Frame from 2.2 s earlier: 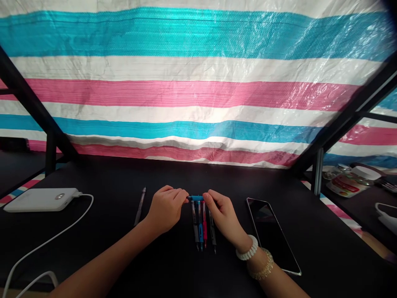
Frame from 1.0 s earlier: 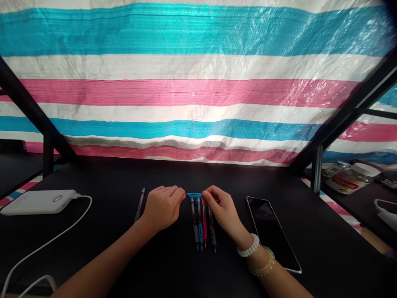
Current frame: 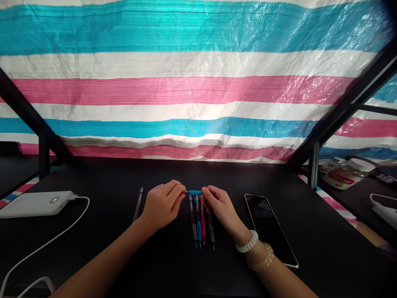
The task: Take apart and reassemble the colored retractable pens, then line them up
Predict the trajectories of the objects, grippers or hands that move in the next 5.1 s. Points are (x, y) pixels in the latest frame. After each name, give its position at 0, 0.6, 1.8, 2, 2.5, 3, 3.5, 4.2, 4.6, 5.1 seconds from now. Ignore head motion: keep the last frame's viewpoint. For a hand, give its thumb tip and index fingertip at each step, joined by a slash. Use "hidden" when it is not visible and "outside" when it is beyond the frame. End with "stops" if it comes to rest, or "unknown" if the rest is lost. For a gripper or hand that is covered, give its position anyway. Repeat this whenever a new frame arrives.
pink pen with blue grip: (187, 192) (186, 190) (189, 189) (187, 188) (185, 185) (186, 183) (196, 181) (197, 180) (198, 180) (193, 183)
left hand: (182, 193)/(185, 192) (181, 189)/(186, 187) (181, 190)/(183, 190) (182, 188)/(181, 184) (177, 181)/(171, 173) (169, 176)/(166, 171) (173, 179)/(168, 182) (173, 177)/(170, 181) (176, 180)/(174, 181) (177, 181)/(175, 182)
right hand: (201, 187)/(204, 201) (200, 188)/(203, 199) (205, 190)/(206, 196) (205, 190)/(207, 196) (205, 191)/(207, 196) (207, 189)/(209, 195) (209, 186)/(211, 194) (212, 183)/(214, 193) (216, 181)/(218, 190) (216, 181)/(218, 191)

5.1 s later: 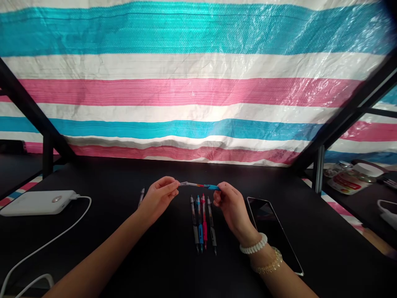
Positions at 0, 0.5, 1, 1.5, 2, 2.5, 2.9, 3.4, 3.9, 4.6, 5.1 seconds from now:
pink pen with blue grip: (195, 185) (190, 190) (189, 190) (190, 189) (188, 188) (186, 188) (185, 189) (185, 189) (184, 191) (183, 193) (177, 192)
left hand: (179, 183)/(177, 184) (185, 190)/(181, 190) (185, 193)/(181, 192) (184, 190)/(179, 190) (182, 188)/(178, 187) (182, 187)/(176, 176) (180, 186)/(175, 176) (182, 188)/(175, 184) (181, 188)/(175, 185) (181, 188)/(177, 186) (175, 178)/(167, 165)
right hand: (218, 183)/(221, 193) (205, 192)/(206, 188) (206, 190)/(205, 197) (209, 191)/(208, 188) (208, 190)/(206, 196) (203, 193)/(204, 192) (203, 196)/(211, 212) (203, 195)/(204, 205) (200, 197)/(202, 211) (197, 202)/(206, 216) (196, 205)/(192, 203)

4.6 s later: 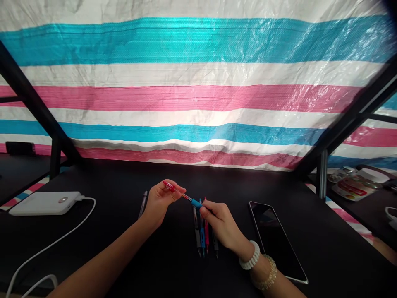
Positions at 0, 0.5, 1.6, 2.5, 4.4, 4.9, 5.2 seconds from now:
pink pen with blue grip: (185, 196) (178, 195) (181, 200) (172, 200) (151, 209) stops
left hand: (183, 191)/(179, 189) (177, 181)/(169, 168) (181, 184)/(176, 172) (177, 185)/(175, 176) unknown
right hand: (198, 206)/(208, 220) (198, 209)/(194, 206) (200, 205)/(196, 207) (207, 200)/(202, 203) unknown

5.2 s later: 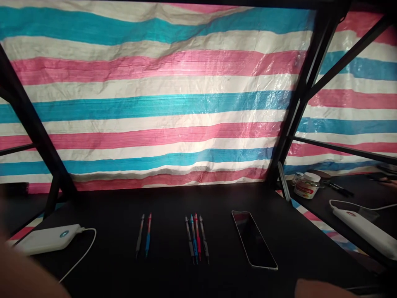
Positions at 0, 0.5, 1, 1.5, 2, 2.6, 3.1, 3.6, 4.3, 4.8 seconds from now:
clear black pen with grey grip: (190, 239) (190, 239) (193, 231) (189, 221) (184, 223) (185, 217) (186, 213) (182, 207) stops

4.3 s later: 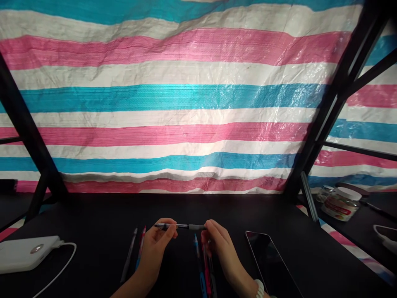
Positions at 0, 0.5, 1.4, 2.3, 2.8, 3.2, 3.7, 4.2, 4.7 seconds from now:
clear black pen with grey grip: (182, 226) (182, 227) (182, 233) (183, 225) (188, 218) (194, 210) (194, 222) (193, 219) (189, 222)
left hand: (175, 223)/(176, 225) (174, 223)/(175, 224) (174, 221)/(175, 224) (172, 220)/(168, 213) (165, 217)/(164, 212) (167, 219)/(165, 216) (169, 218)/(167, 220) (172, 220)/(170, 222) (175, 222)/(173, 224)
right hand: (204, 220)/(205, 237) (200, 223)/(205, 240) (193, 233)/(190, 249) (199, 231)/(202, 237) (203, 228)/(204, 232) (205, 225)/(199, 222) (212, 215)/(210, 220) (221, 211)/(219, 217) (219, 212)/(217, 217)

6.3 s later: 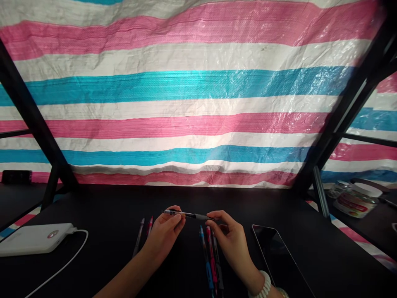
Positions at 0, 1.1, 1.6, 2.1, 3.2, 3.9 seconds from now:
right hand: (208, 219)/(206, 218) (206, 221)/(206, 224) (205, 223)/(204, 226) stops

